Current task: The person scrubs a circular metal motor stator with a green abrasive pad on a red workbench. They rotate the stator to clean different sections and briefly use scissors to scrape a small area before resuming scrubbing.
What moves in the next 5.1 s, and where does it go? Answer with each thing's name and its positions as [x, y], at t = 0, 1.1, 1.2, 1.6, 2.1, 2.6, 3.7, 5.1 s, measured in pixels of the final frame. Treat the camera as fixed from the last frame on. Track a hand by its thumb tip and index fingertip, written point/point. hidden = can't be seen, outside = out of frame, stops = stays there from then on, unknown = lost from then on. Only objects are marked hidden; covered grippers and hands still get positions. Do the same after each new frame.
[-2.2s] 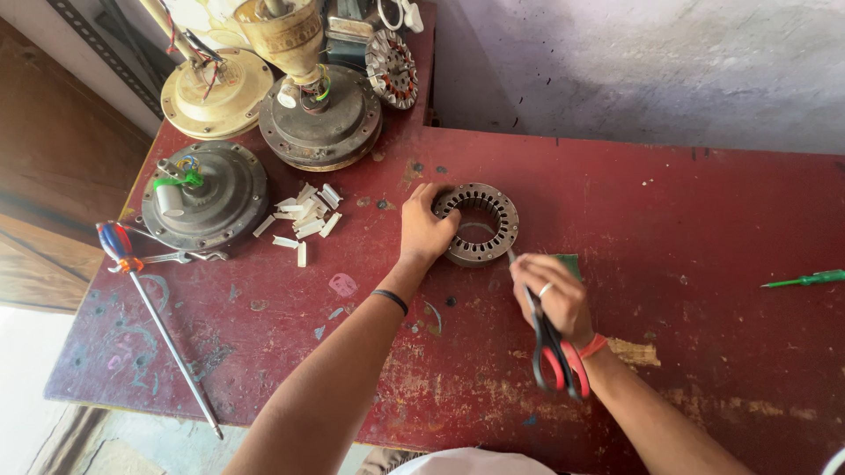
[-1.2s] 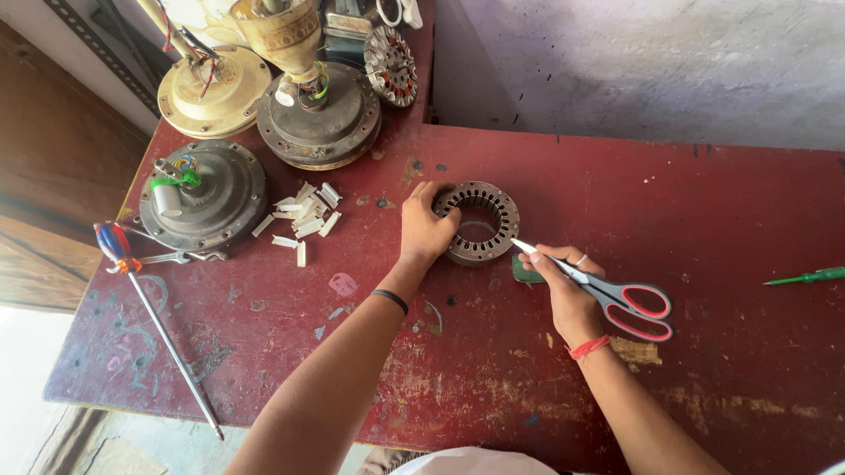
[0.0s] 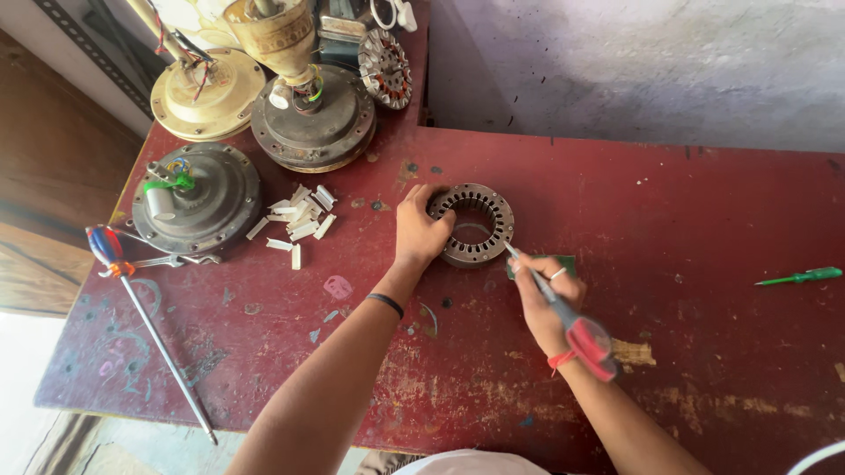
red and black scissors: [564, 313] [552, 315] [547, 325] [549, 313] [517, 322] [515, 329] [584, 317] [580, 283]
right hand: [513, 270]/[512, 269] [513, 264]/[517, 264] [507, 268]/[510, 269] [509, 266]/[511, 269] [496, 282]/[496, 274] [492, 281]/[495, 278] [589, 253]/[584, 222] [521, 249]/[521, 253]

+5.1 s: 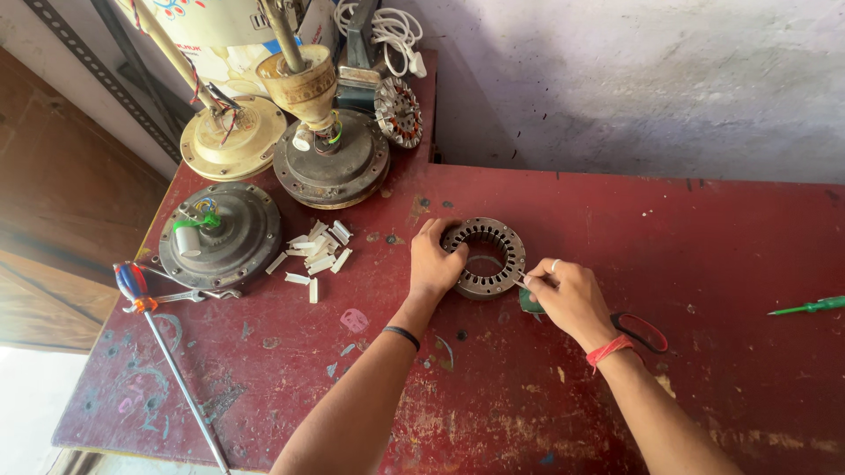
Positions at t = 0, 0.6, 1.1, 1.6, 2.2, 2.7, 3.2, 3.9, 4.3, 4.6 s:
red and black scissors: [590, 313] [583, 328] [582, 330] [578, 326] [580, 328] [593, 324] [593, 323] [579, 325] stops
right hand: [530, 280]/[530, 283] [525, 287]/[524, 297] [526, 286]/[525, 292] [527, 282]/[525, 285] [517, 295]/[516, 288] [538, 283]/[529, 279] [536, 279]/[532, 273] [521, 289]/[516, 282] stops

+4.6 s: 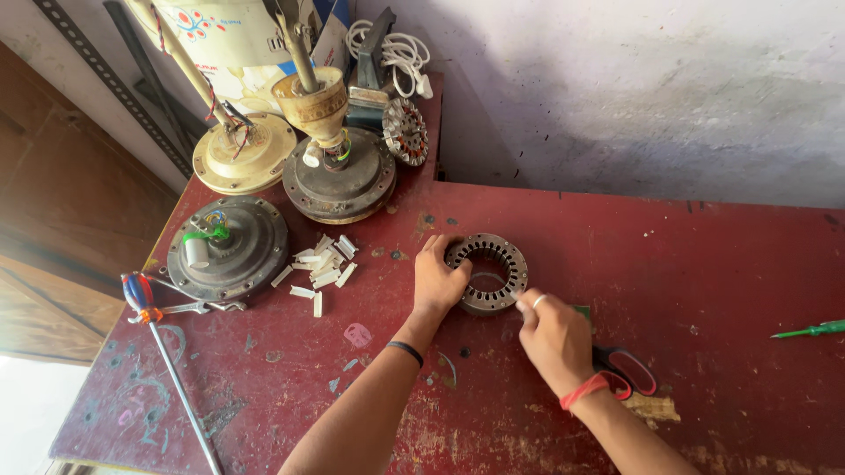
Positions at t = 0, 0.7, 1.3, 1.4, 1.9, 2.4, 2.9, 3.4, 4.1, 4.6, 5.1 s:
red and black scissors: [584, 346] [590, 331] [587, 338] [576, 350] [583, 339] [583, 336] [575, 335] [577, 337] [581, 336] [581, 334] [579, 329]
right hand: [527, 301]/[521, 292] [533, 294]/[526, 288] [529, 302]/[523, 295] [527, 308]/[516, 295] [533, 308]/[520, 296] [537, 307]/[521, 282] [529, 318]/[508, 293] [535, 308]/[518, 288] stops

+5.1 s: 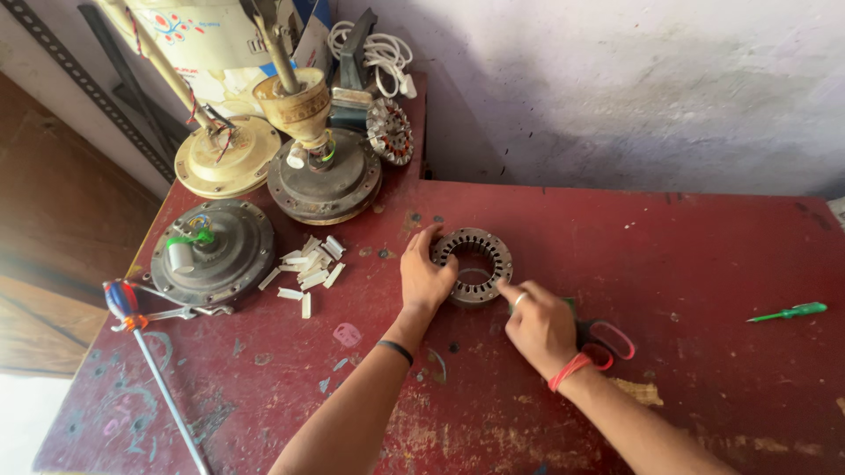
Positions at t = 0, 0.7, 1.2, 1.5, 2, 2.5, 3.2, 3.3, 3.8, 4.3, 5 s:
red and black scissors: [565, 321] [574, 327] [576, 299] [580, 310] [580, 297] [586, 304] [570, 324] [570, 310] [566, 312] [567, 308] [572, 297]
right hand: [523, 301]/[504, 280] [518, 288]/[514, 278] [523, 277]/[515, 273] [527, 286]/[518, 281] [523, 274]/[518, 272] [524, 282]/[517, 278] [524, 299]/[508, 277] [531, 294]/[511, 274] [524, 290]/[502, 273] [530, 291]/[509, 274] [526, 281]/[504, 267]

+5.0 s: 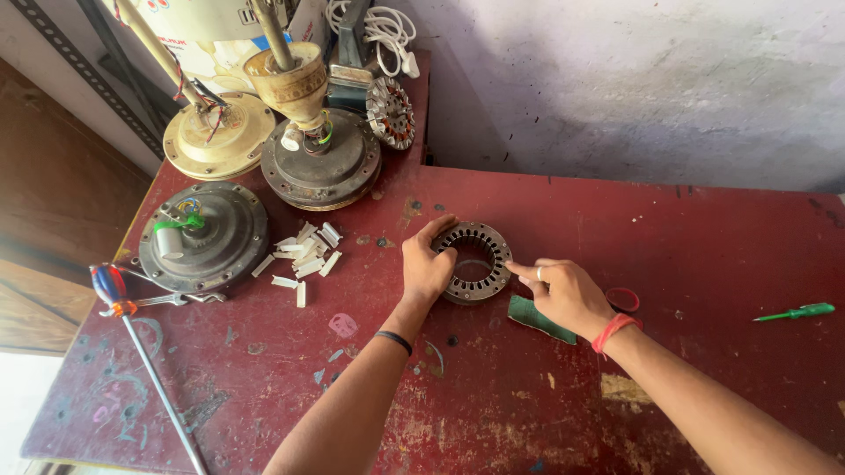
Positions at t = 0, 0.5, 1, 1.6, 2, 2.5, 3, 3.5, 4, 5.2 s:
red and black scissors: [577, 294] [573, 285] [577, 309] [580, 315] [576, 316] [601, 311] [630, 318] stops
green abrasive pad: [541, 319] [541, 319] [541, 319] [541, 319] [541, 319] [541, 319] [533, 313] [539, 274] [505, 256] [511, 264]
right hand: [529, 276]/[507, 261] [537, 277]/[508, 259] [534, 288]/[506, 269] [535, 294]/[512, 280] [527, 289]/[511, 274] [557, 275]/[554, 256] [519, 323]/[526, 302] [531, 283]/[531, 273] [478, 285]/[498, 257] [478, 278]/[499, 258]

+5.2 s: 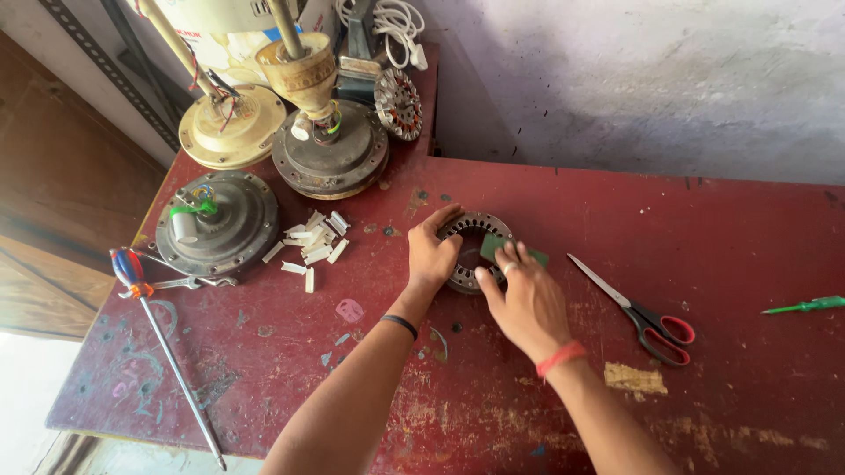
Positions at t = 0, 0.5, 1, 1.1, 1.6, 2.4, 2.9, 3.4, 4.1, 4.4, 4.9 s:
left hand: [453, 239]/[457, 204] [457, 234]/[459, 202] [459, 237]/[462, 205] [453, 239]/[456, 205] [457, 237]/[461, 202] [456, 238]/[458, 203] [454, 238]/[457, 203] [454, 238]/[458, 204] [456, 240]/[458, 204] [455, 239]/[458, 204] [451, 249]/[433, 215]
right hand: [483, 270]/[505, 252] [485, 267]/[504, 245] [489, 261]/[505, 239] [495, 260]/[510, 236] [493, 262]/[507, 243] [493, 261]/[505, 242] [489, 264]/[504, 246] [486, 268]/[503, 248] [484, 269]/[503, 245] [484, 276]/[504, 251] [492, 285]/[509, 259]

